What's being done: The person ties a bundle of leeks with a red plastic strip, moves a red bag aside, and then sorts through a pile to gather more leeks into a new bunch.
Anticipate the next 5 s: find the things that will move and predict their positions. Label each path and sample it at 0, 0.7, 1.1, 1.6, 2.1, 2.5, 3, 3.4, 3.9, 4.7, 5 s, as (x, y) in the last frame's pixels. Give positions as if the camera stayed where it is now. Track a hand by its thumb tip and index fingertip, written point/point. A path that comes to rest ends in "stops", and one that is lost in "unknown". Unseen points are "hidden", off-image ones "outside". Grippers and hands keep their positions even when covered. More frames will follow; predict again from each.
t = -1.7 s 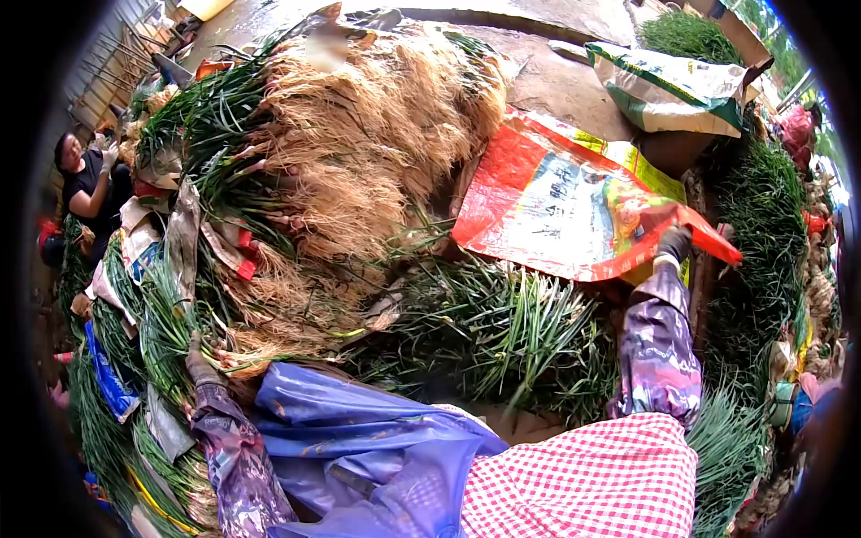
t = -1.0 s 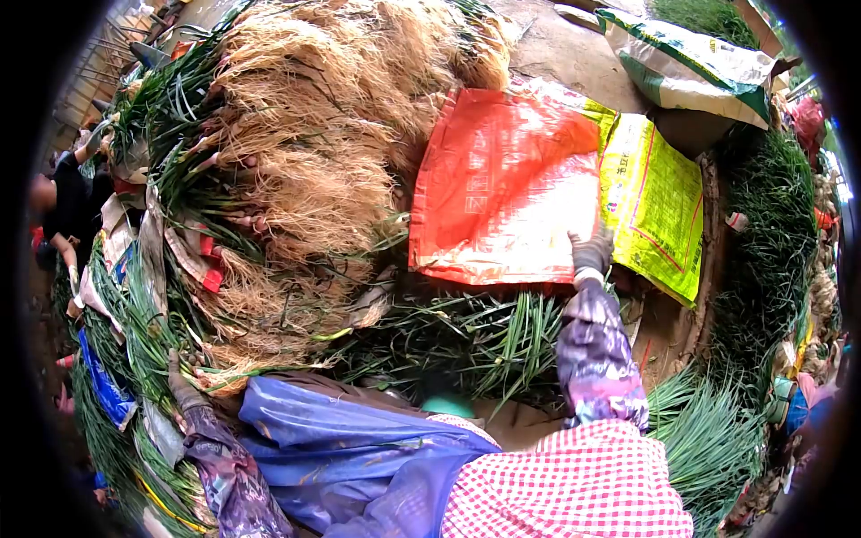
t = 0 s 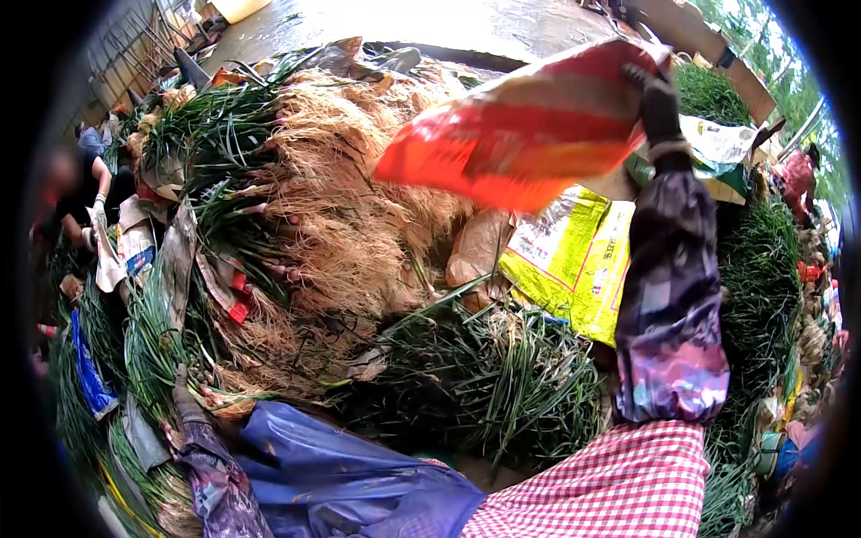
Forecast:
red plastic bag: (525, 132) (589, 164) stops
small loose bunch of leeks: (164, 366) (169, 367) (182, 355) (181, 322) (181, 322) (181, 322) (181, 322) (181, 322) hidden hidden hidden
grey-green sack sheet: hidden hidden (165, 377) (165, 377) (165, 377) (165, 377) (149, 368) (94, 353) (104, 217) (278, 151) (278, 151)
large armful of leeks: hidden hidden (168, 400) (168, 400) (168, 400) (168, 400) (156, 415) (137, 412) (114, 311) (180, 299) (180, 299)
left hand: (179, 361)/(192, 366) (180, 364)/(186, 361) (163, 366)/(175, 362) (179, 406)/(181, 400) (159, 447)/(159, 451) (160, 452)/(162, 454) (151, 433)/(160, 442) (116, 441)/(117, 441) (85, 355)/(87, 350) (183, 421)/(189, 416) (197, 440)/(198, 438)
right hand: (630, 71)/(624, 66) (518, 309)/(518, 303) (236, 404)/(224, 362) (228, 307)/(211, 273) (174, 422)/(170, 404) (174, 402)/(180, 411) (125, 394)/(125, 378) (82, 354)/(83, 360) (83, 202)/(82, 194) (368, 171)/(371, 150) (183, 340)/(185, 321)

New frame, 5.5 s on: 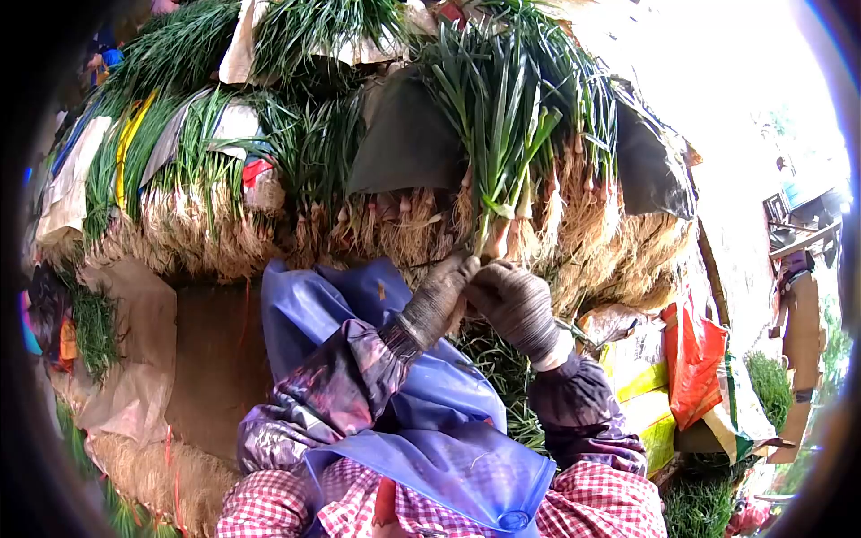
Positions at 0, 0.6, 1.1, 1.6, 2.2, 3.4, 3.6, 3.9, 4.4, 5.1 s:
bunch of trimmed leeks: (487, 222) (429, 216) (442, 246) (440, 245) (361, 246) (365, 257) (377, 258) (375, 248) (400, 231) (417, 217)
left hand: (472, 259)/(484, 256) (412, 275)/(435, 287) (421, 293)/(438, 313) (423, 308)/(428, 338) (423, 279)/(448, 268) (379, 290)/(396, 321) (406, 281)/(432, 275) (412, 273)/(436, 271) (427, 250)/(428, 264) (438, 235)/(442, 245)
right hand: (480, 283)/(485, 287) (540, 173)/(549, 157) (452, 273)/(451, 259) (450, 249)/(437, 258) (515, 232)/(524, 228) (467, 319)/(474, 308) (523, 220)/(539, 216) (548, 206)/(555, 212) (481, 201)/(474, 209) (437, 175)/(436, 183)

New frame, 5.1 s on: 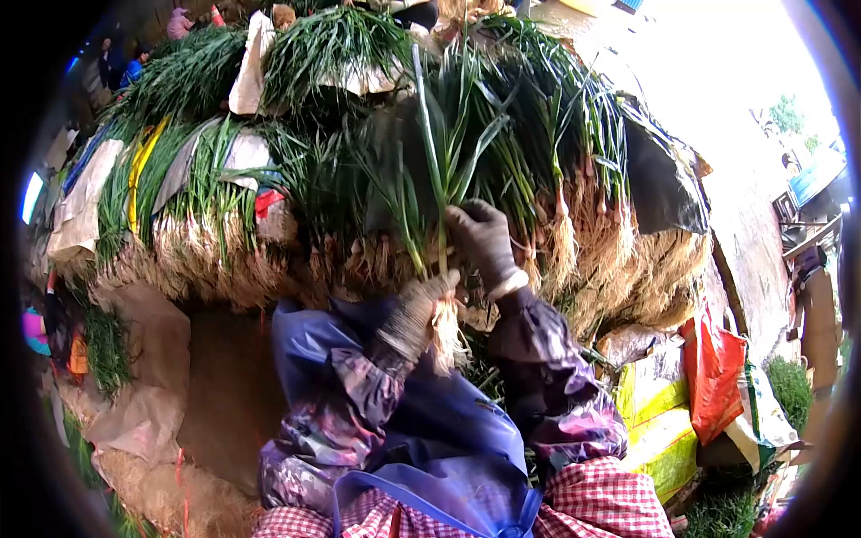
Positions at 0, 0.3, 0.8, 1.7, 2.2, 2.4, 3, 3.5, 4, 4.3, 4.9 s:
bunch of trimmed leeks: (430, 249) (436, 233) (426, 253) (398, 243) (421, 265) (405, 275) (407, 290) (360, 281) (382, 274) (409, 271) (383, 279)
left hand: (452, 268)/(456, 277) (450, 270)/(465, 277) (428, 296)/(448, 307) (448, 271)/(442, 296) (439, 293)/(444, 308) (420, 293)/(423, 314) (414, 328)/(430, 348) (376, 306)/(385, 320) (415, 314)/(420, 309) (445, 299)/(446, 294) (428, 315)/(432, 306)
right hand: (449, 206)/(448, 214) (458, 205)/(449, 207) (483, 265)/(499, 223) (535, 231)/(541, 239) (467, 322)/(480, 317) (475, 339)/(484, 325) (481, 342)/(470, 332) (451, 333)/(454, 329) (558, 229)/(567, 237) (482, 306)/(487, 280) (503, 217)/(513, 221)

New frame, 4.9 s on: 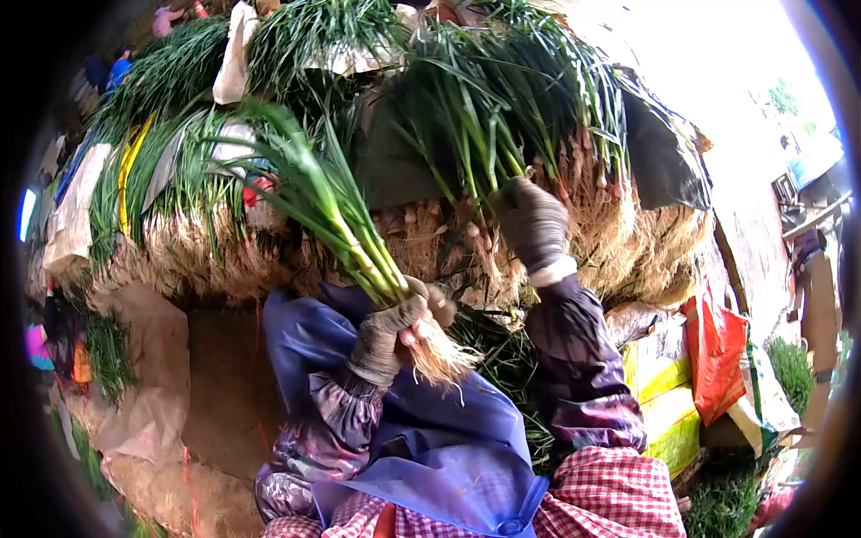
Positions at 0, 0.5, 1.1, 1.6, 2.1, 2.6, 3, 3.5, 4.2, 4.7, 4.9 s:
bunch of trimmed leeks: (370, 262) (387, 264) (388, 277) (313, 269) (372, 263) (348, 274) (382, 273) (385, 286) (385, 253) (395, 284) (378, 280)
left hand: (419, 299)/(424, 289) (420, 291)/(424, 288) (406, 308)/(417, 304) (318, 306)/(341, 280) (398, 287)/(410, 288) (372, 296)/(378, 283) (414, 304)/(421, 292) (405, 323)/(419, 308) (402, 277)/(424, 278) (419, 316)/(423, 333) (406, 311)/(423, 317)
right hand: (497, 192)/(508, 196) (514, 239)/(520, 240) (429, 285)/(428, 256) (464, 304)/(474, 269) (460, 268)/(455, 265) (446, 312)/(453, 305) (475, 310)/(486, 308) (424, 299)/(416, 284) (491, 281)/(486, 276) (443, 316)/(446, 307) (532, 229)/(526, 223)

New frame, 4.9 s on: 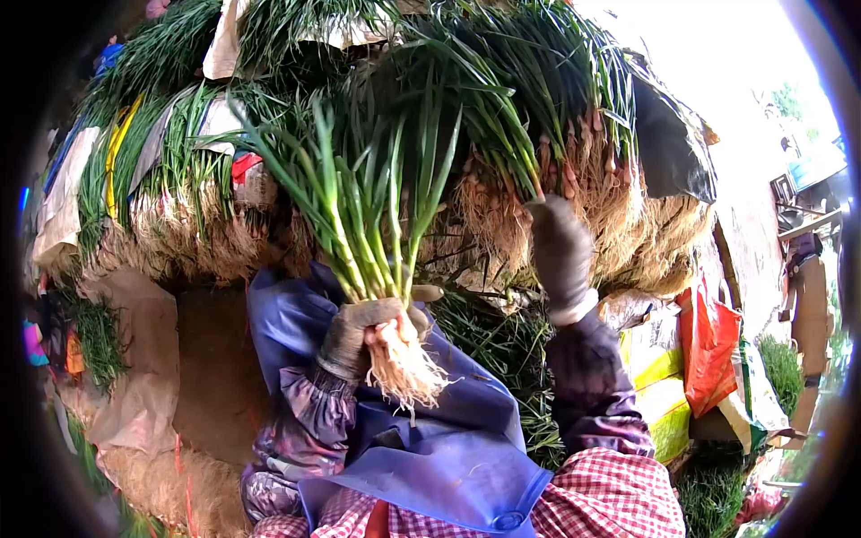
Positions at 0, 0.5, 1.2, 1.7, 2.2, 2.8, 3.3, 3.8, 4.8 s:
bunch of trimmed leeks: (373, 262) (381, 252) (368, 265) (357, 262) (376, 253) (364, 260) (329, 258) (349, 261) (375, 268)
left hand: (403, 297)/(421, 303) (401, 283)/(425, 290) (372, 296)/(407, 297) (365, 301)/(400, 298) (395, 281)/(418, 263) (365, 287)/(397, 272) (339, 279)/(359, 264) (356, 291)/(382, 274) (393, 291)/(400, 292)
right hand: (539, 211)/(533, 204) (532, 180)/(526, 186) (473, 296)/(468, 278) (494, 322)/(486, 315) (553, 193)/(565, 197) (469, 292)/(464, 287) (514, 336)/(506, 310) (538, 180)/(538, 186) (438, 284)/(436, 287)

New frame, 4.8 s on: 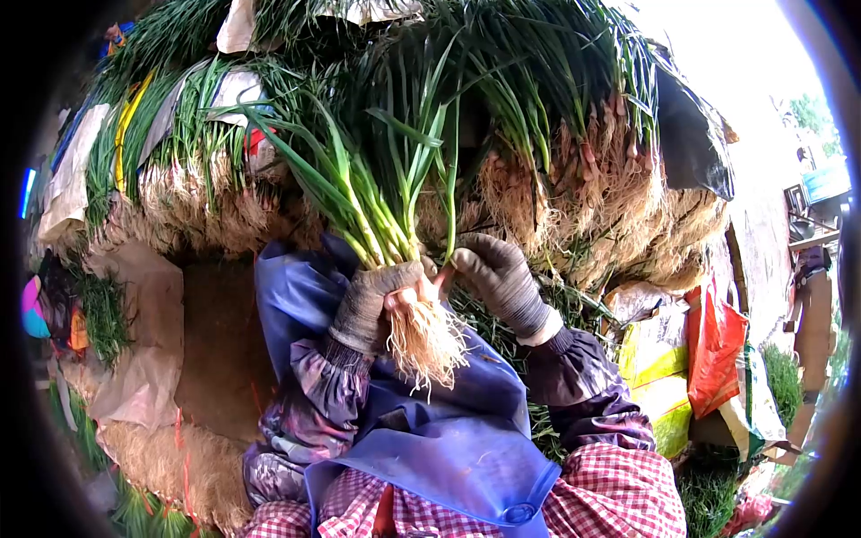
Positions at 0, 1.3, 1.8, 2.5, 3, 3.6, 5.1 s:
bunch of trimmed leeks: (390, 239) (386, 238) (374, 236) (374, 243) (373, 247) (377, 224) (388, 229)
left hand: (407, 264)/(414, 266) (389, 269)/(424, 264) (388, 265)/(405, 275) (368, 268)/(404, 260) (364, 277)/(393, 278) (387, 265)/(422, 263) (392, 271)/(424, 266)
right hand: (455, 258)/(452, 261) (445, 267)/(441, 236) (487, 227)/(486, 224) (454, 255)/(450, 219) (466, 220)/(467, 216) (534, 172)/(538, 172) (482, 283)/(483, 287)

